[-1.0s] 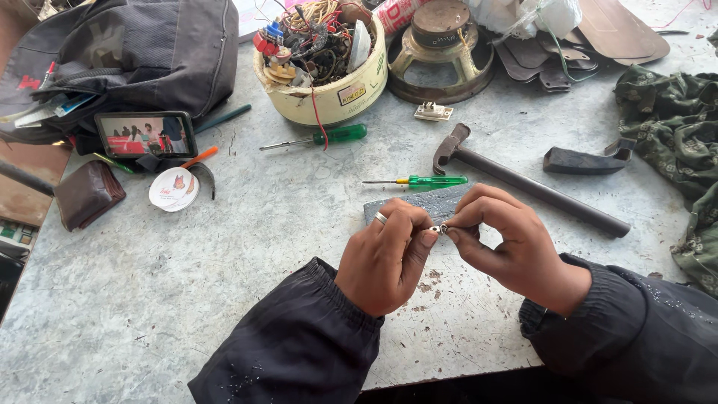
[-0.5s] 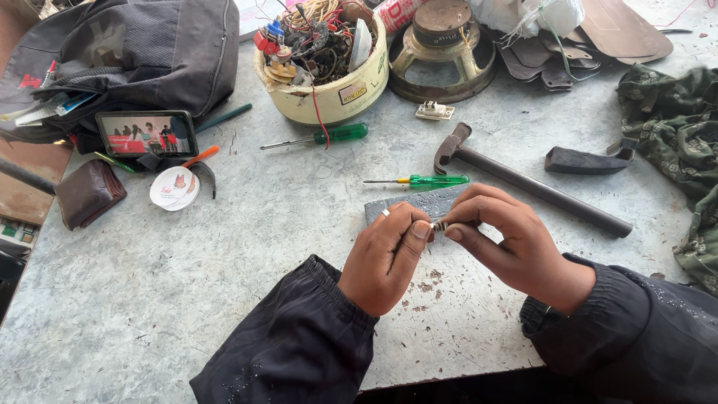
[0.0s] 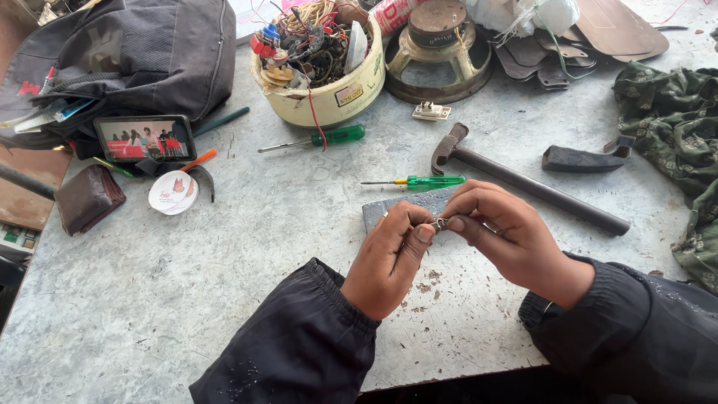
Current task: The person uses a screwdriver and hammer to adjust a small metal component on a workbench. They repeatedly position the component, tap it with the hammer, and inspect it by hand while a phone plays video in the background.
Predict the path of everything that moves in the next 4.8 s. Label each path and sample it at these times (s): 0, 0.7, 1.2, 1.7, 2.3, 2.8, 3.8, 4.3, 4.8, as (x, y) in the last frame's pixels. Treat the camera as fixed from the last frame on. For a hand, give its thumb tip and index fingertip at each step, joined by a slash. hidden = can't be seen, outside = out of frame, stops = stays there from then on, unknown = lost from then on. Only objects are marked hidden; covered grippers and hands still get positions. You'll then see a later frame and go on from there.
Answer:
small metal component: (440, 223) (438, 223) (433, 219) (448, 156) hidden hidden hidden (436, 26) (434, 28)
left hand: (431, 230)/(430, 227) (433, 234)/(429, 224) (427, 229)/(424, 221) (421, 244)/(419, 227) (432, 253)/(432, 246) stops
right hand: (452, 227)/(446, 221) (450, 230)/(446, 223) (443, 232)/(437, 212) (451, 167)/(450, 152) (426, 30)/(419, 20) (433, 23)/(425, 20) (423, 30)/(416, 25) (427, 27)/(425, 26) (429, 31)/(427, 26)

